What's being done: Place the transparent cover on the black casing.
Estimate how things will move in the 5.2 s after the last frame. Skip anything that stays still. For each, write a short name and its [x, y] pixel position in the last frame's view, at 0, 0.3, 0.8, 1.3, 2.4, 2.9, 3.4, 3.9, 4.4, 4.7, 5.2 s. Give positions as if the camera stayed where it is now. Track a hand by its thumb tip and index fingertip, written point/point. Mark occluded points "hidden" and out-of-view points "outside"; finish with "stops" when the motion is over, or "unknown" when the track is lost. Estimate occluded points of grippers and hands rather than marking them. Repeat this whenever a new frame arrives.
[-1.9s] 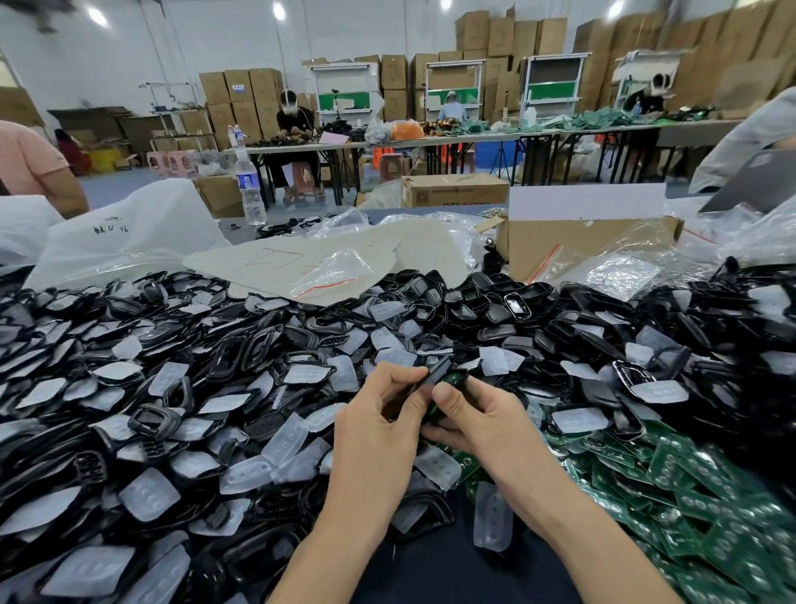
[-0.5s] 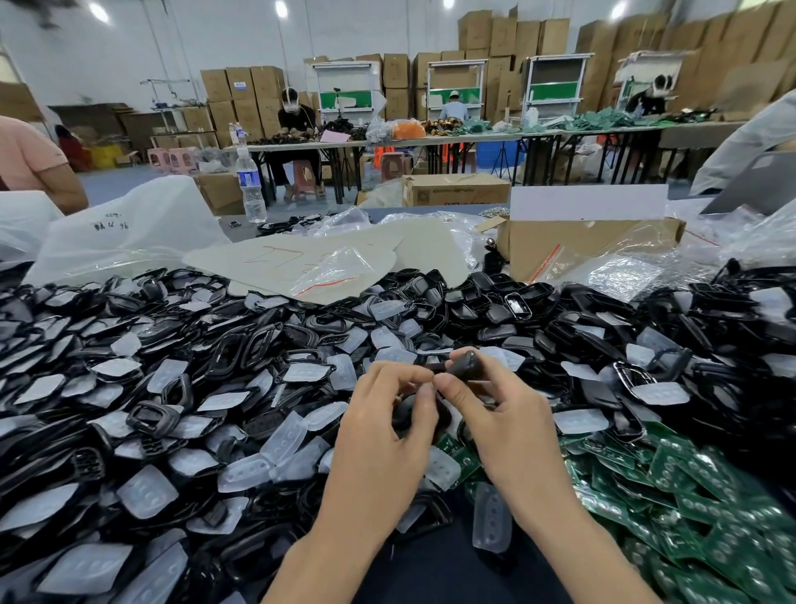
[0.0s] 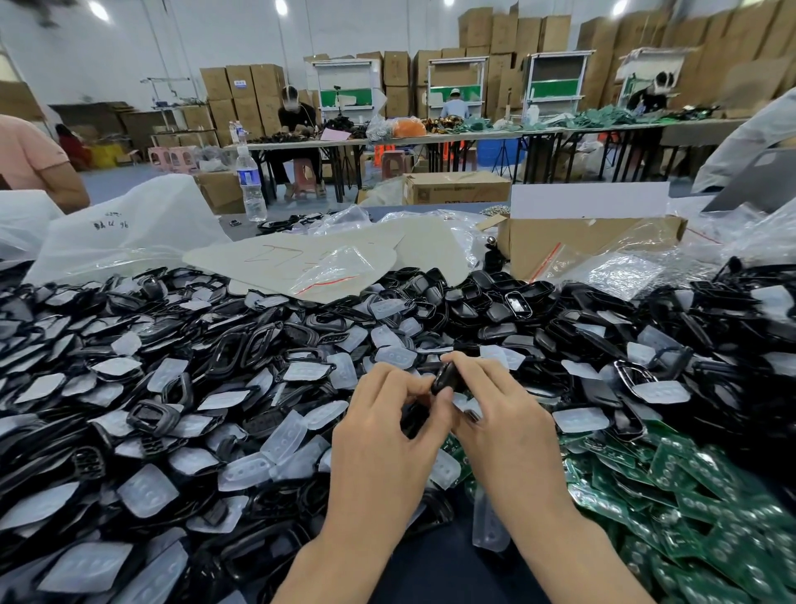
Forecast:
black key fob assembly: [438, 385] [436, 385] [437, 383] [425, 382] [458, 368] [446, 385] [445, 387] [429, 384] [448, 370] [438, 376] [437, 381]
left hand: [448, 390]/[434, 393] [443, 390]/[428, 403] [453, 391]/[437, 390] [445, 382]/[434, 386] [426, 367]/[425, 366] [447, 395]/[440, 370] [443, 391]/[441, 368] [433, 378]/[446, 369] [428, 379]/[440, 375] [430, 379]/[439, 359] [446, 386]/[449, 374]
right hand: [441, 399]/[449, 355] [442, 404]/[445, 358] [447, 409]/[448, 355] [451, 399]/[438, 348] [471, 354]/[443, 349] [456, 369]/[420, 374] [458, 369]/[426, 373] [450, 356]/[422, 363] [441, 371]/[429, 355] [427, 380]/[425, 361] [434, 403]/[437, 354]

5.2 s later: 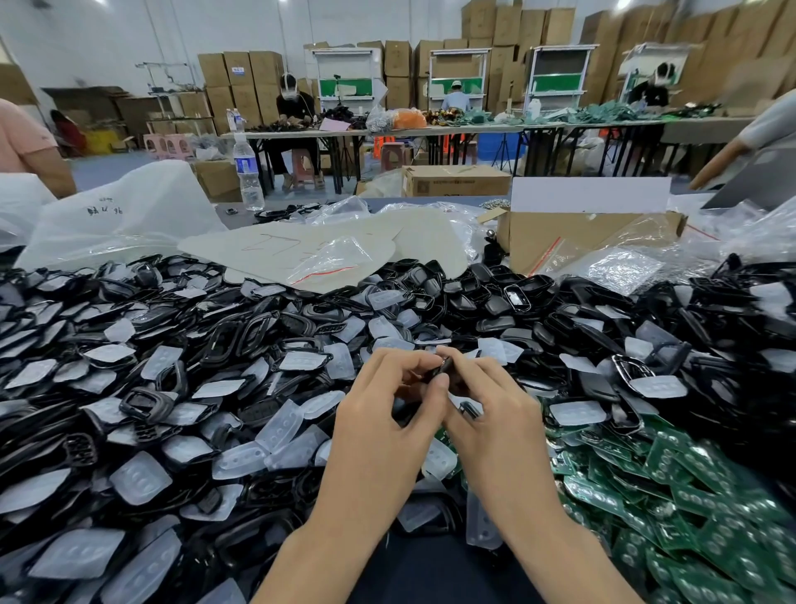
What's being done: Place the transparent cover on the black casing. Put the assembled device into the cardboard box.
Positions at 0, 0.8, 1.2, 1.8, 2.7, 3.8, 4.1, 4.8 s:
black key fob assembly: [435, 372] [439, 368] [426, 364] [454, 359] [438, 366] [445, 364] stops
left hand: [444, 377]/[447, 364] [450, 380]/[445, 363] [439, 370]/[435, 366] [449, 366]/[444, 360] [411, 363]/[423, 351] [431, 362]/[435, 347] [435, 367]/[442, 340] [419, 369]/[436, 350]
right hand: [432, 394]/[435, 345] [444, 394]/[448, 339] [433, 389]/[436, 332] [468, 350]/[449, 333] [451, 367]/[442, 350] [462, 366]/[453, 353] [466, 366]/[460, 354] [460, 366]/[449, 341]

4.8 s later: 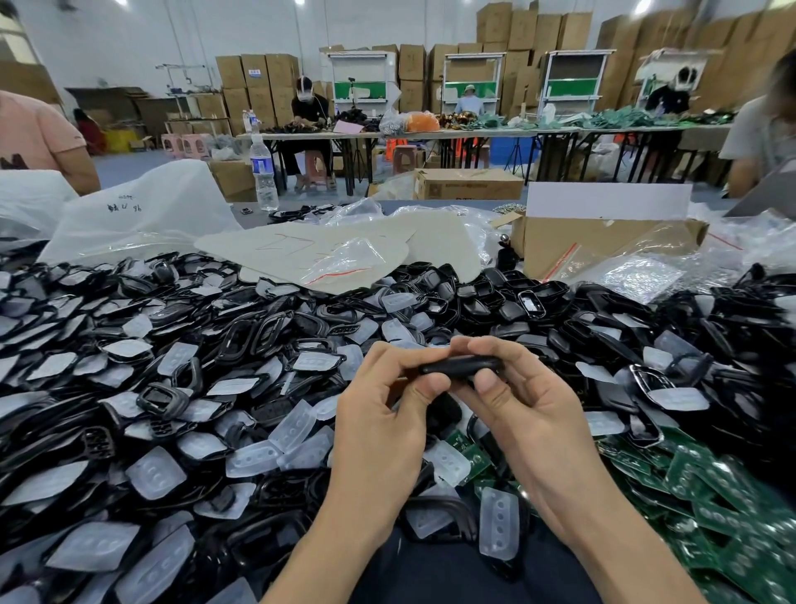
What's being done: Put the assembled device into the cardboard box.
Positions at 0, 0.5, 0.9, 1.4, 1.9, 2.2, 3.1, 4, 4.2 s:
black key fob assembly: [461, 366] [456, 371] [452, 376] [460, 370] [458, 363] [460, 367] [450, 368] [439, 391] [448, 375]
left hand: [436, 373]/[454, 355] [461, 378]/[467, 356] [433, 385]/[444, 372] [455, 389]/[460, 359] [445, 384]/[456, 343] [450, 384]/[460, 343] [430, 382]/[447, 342] [431, 359]/[448, 378] [440, 357]/[454, 366]
right hand: [479, 371]/[469, 345] [480, 367]/[465, 339] [456, 372]/[448, 345] [458, 385]/[459, 341] [464, 368]/[460, 323] [483, 364]/[471, 342] [473, 366]/[467, 361] [462, 364]/[441, 351] [475, 362]/[464, 352]

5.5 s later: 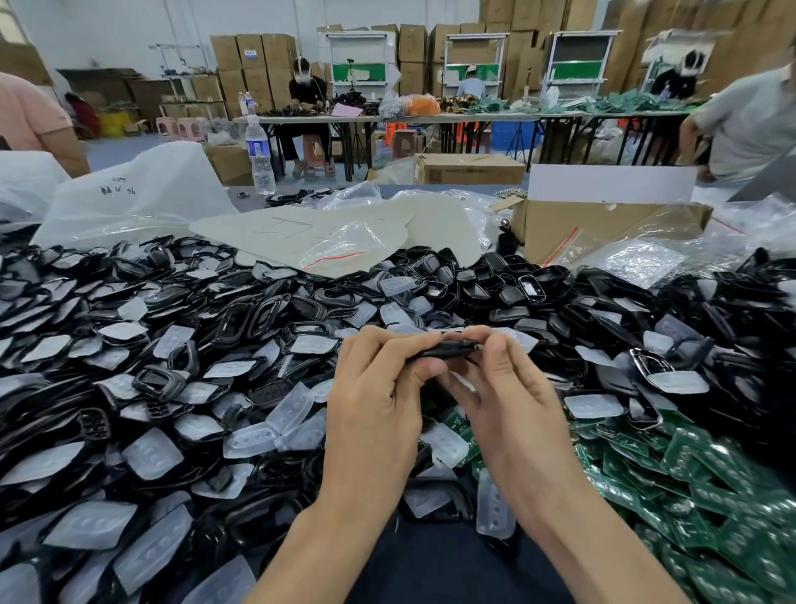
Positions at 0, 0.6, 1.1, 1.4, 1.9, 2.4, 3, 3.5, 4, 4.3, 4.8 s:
black key fob assembly: [445, 350] [452, 354] [451, 356] [453, 357] [445, 344] [452, 344] [457, 353] [464, 345] [459, 352] [464, 356] [464, 361]
left hand: [420, 356]/[438, 329] [439, 364]/[444, 335] [424, 357]/[434, 343] [421, 361]/[436, 344] [433, 351]/[451, 330] [432, 349]/[445, 329] [437, 353]/[444, 349] [462, 359]/[465, 340] [446, 369]/[460, 355] [461, 369]/[469, 350] [438, 377]/[458, 362]
right hand: [492, 333]/[456, 332] [473, 347]/[432, 327] [470, 349]/[430, 335] [474, 349]/[434, 335] [465, 343]/[438, 326] [458, 352]/[446, 319] [461, 357]/[452, 340] [477, 344]/[463, 329] [478, 341]/[452, 335] [480, 339]/[453, 334] [484, 341]/[462, 337]

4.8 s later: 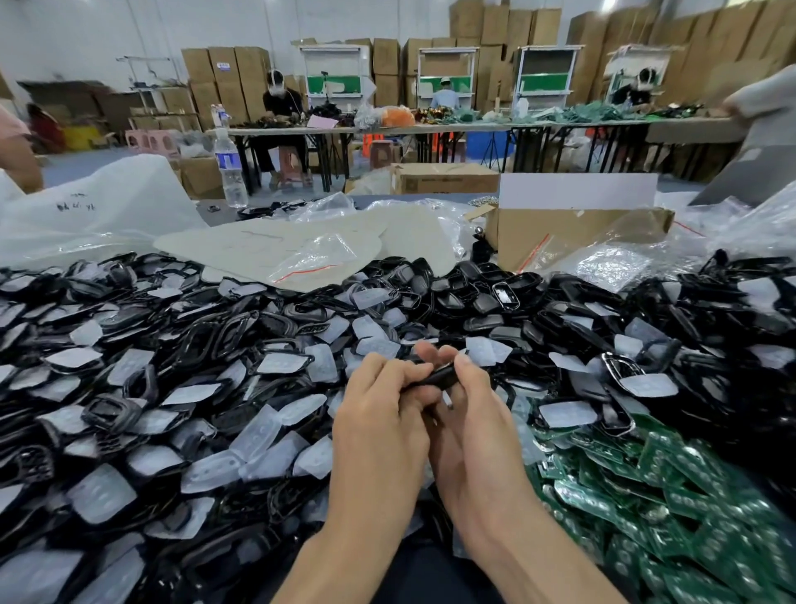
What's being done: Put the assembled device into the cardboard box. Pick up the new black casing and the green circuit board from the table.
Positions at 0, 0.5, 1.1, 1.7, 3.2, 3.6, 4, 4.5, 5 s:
black key fob assembly: [435, 376] [426, 376] [427, 376] [465, 375] hidden hidden hidden hidden hidden
left hand: [410, 393]/[430, 377] [435, 381]/[435, 362] [420, 381]/[423, 381] [463, 386]/[464, 368] unknown
right hand: [454, 355]/[431, 352] [452, 356]/[420, 340] [444, 359]/[415, 347] [486, 358]/[458, 344] unknown

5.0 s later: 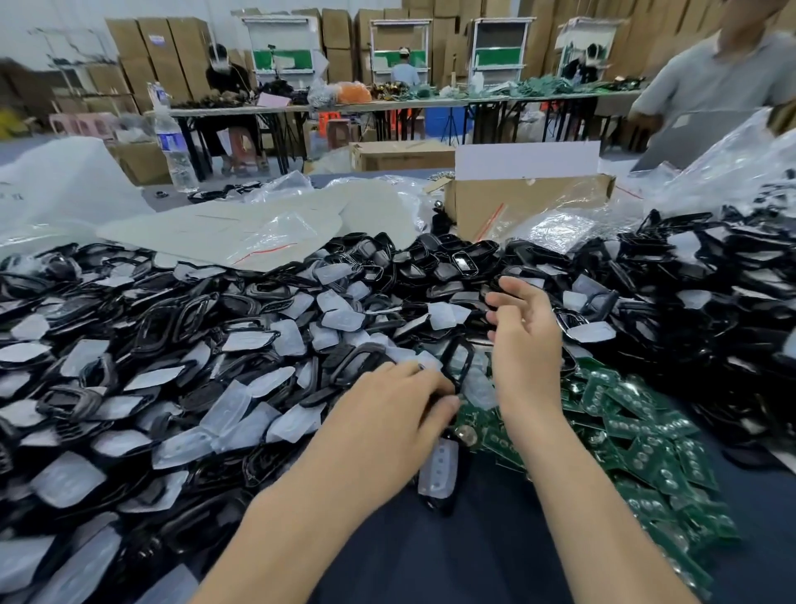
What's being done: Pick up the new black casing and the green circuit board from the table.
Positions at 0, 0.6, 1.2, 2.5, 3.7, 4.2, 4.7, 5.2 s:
green circuit board: hidden hidden hidden [419, 266] [382, 330] [382, 334] stops
left hand: [462, 393]/[459, 386] [518, 374]/[494, 339] [537, 444]/[521, 389] [422, 263]/[424, 281] [371, 328]/[367, 313] [370, 332]/[366, 323] stops
right hand: [510, 303]/[501, 278] [558, 324]/[559, 296] [573, 318]/[579, 289] [468, 246]/[482, 257] [408, 333]/[396, 313] [404, 335]/[395, 318] [401, 338]/[393, 319] [399, 342]/[390, 325]

